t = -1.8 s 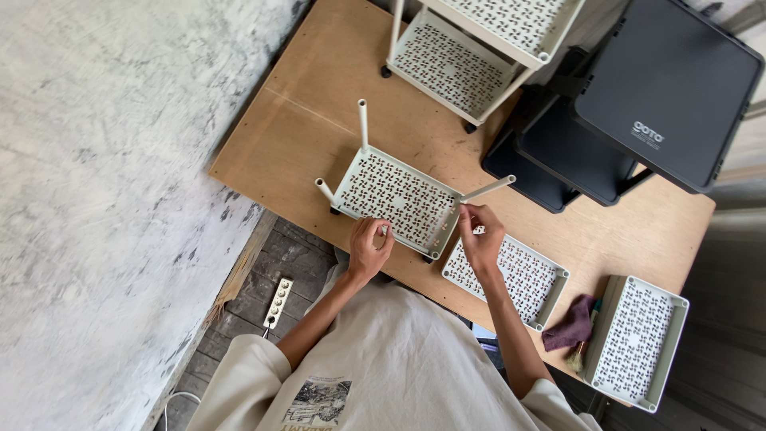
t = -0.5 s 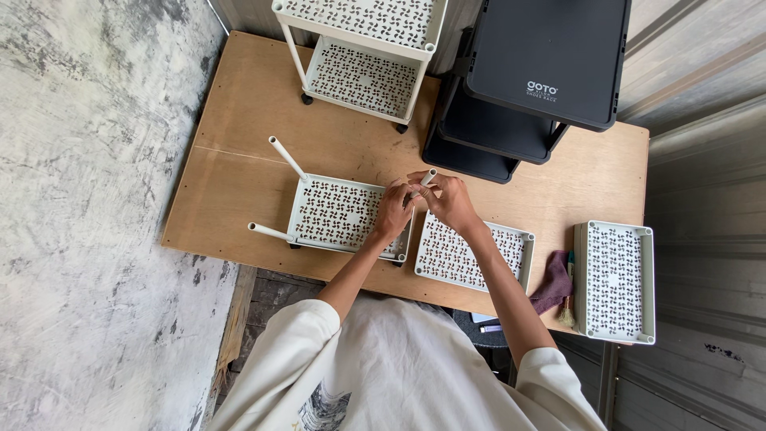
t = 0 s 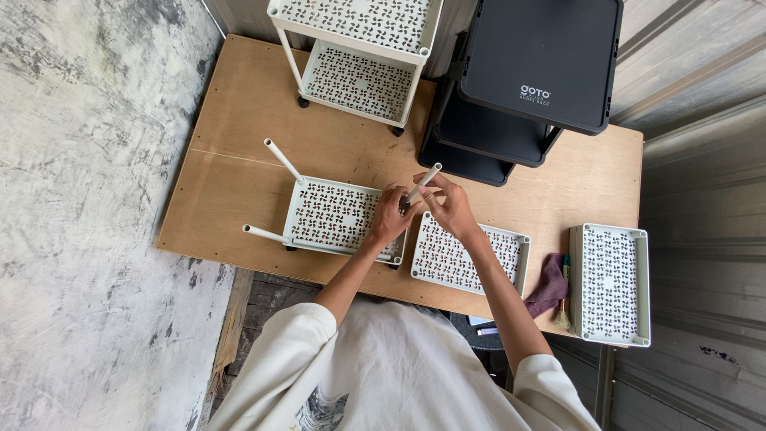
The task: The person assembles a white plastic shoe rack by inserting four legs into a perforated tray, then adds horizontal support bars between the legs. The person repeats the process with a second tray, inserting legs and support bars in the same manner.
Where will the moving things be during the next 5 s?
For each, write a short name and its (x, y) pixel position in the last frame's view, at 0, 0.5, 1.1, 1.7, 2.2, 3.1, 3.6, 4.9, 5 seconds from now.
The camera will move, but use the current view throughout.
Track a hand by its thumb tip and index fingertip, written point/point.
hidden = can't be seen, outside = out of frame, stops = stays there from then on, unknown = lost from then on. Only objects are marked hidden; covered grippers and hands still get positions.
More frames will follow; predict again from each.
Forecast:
white plastic tube leg: (423, 183) (407, 162) (340, 230) (345, 250) stops
white plastic tube leg: (266, 235) (266, 235) (266, 235) (266, 235) (263, 236) (263, 238) (260, 244) (340, 228) (343, 227)
left hand: (418, 203)/(408, 196) (411, 205)/(401, 183) (292, 267)/(284, 260) (268, 258)/(252, 244) (263, 249)/(264, 242) (259, 248)/(259, 246) (266, 249)/(260, 242) (293, 232)/(292, 225) (298, 235)/(299, 227)
right hand: (417, 189)/(416, 181) (406, 186)/(408, 168) (338, 244)/(329, 231) (289, 233)/(286, 220) (219, 252)/(221, 242) (228, 256)/(228, 246) (221, 260)/(215, 249) (369, 229)/(372, 217) (369, 226)/(371, 216)

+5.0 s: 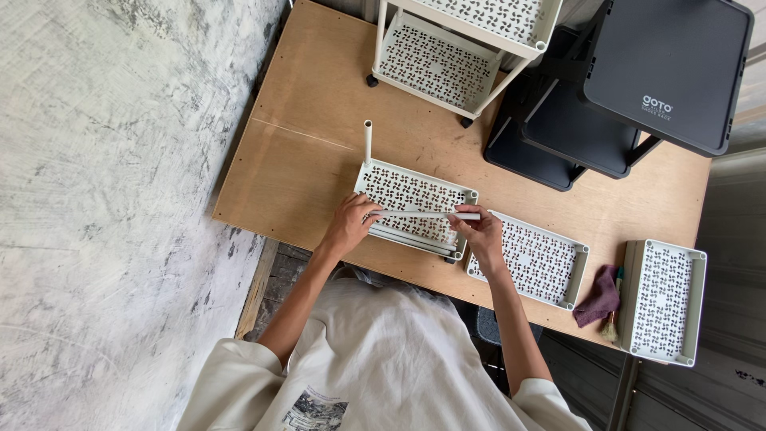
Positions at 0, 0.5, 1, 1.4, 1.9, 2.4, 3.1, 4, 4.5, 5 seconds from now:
white plastic tube leg: (423, 215) (405, 229) (398, 232) stops
white plastic tube leg: (367, 142) (367, 142) (367, 142) (367, 142) (364, 143) (368, 146) (369, 144) (371, 142) (408, 207) (397, 227)
left hand: (380, 219)/(380, 210) (368, 220)/(367, 214) (364, 214)/(359, 212) (361, 174)/(344, 153) (363, 163)/(360, 154) (368, 161)/(361, 155) (368, 159)/(360, 150) (379, 163)/(363, 148) (375, 195)/(371, 172) (359, 207)/(364, 202)
right hand: (456, 220)/(457, 209) (432, 239)/(438, 230) (435, 232)/(432, 226) (390, 170)/(394, 151) (348, 143)/(357, 139) (355, 146)/(356, 130) (357, 149)/(362, 135) (367, 148)/(362, 134) (400, 207)/(395, 194) (401, 219)/(395, 211)

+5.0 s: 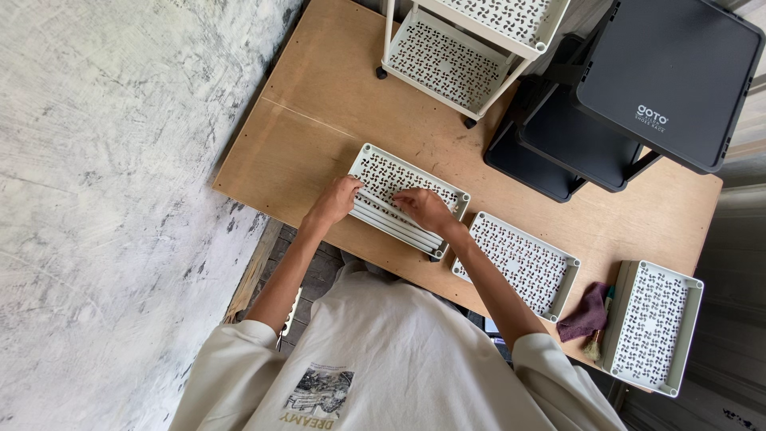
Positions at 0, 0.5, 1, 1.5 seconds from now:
white plastic tube leg: (396, 217) (395, 217) (369, 203) (369, 203)
left hand: (357, 190)/(362, 186) (366, 193)/(358, 198) (465, 221)/(464, 208) (509, 252)/(498, 243)
right hand: (395, 205)/(391, 198) (414, 223)/(411, 215) (498, 237)/(495, 228) (600, 319)/(610, 312)

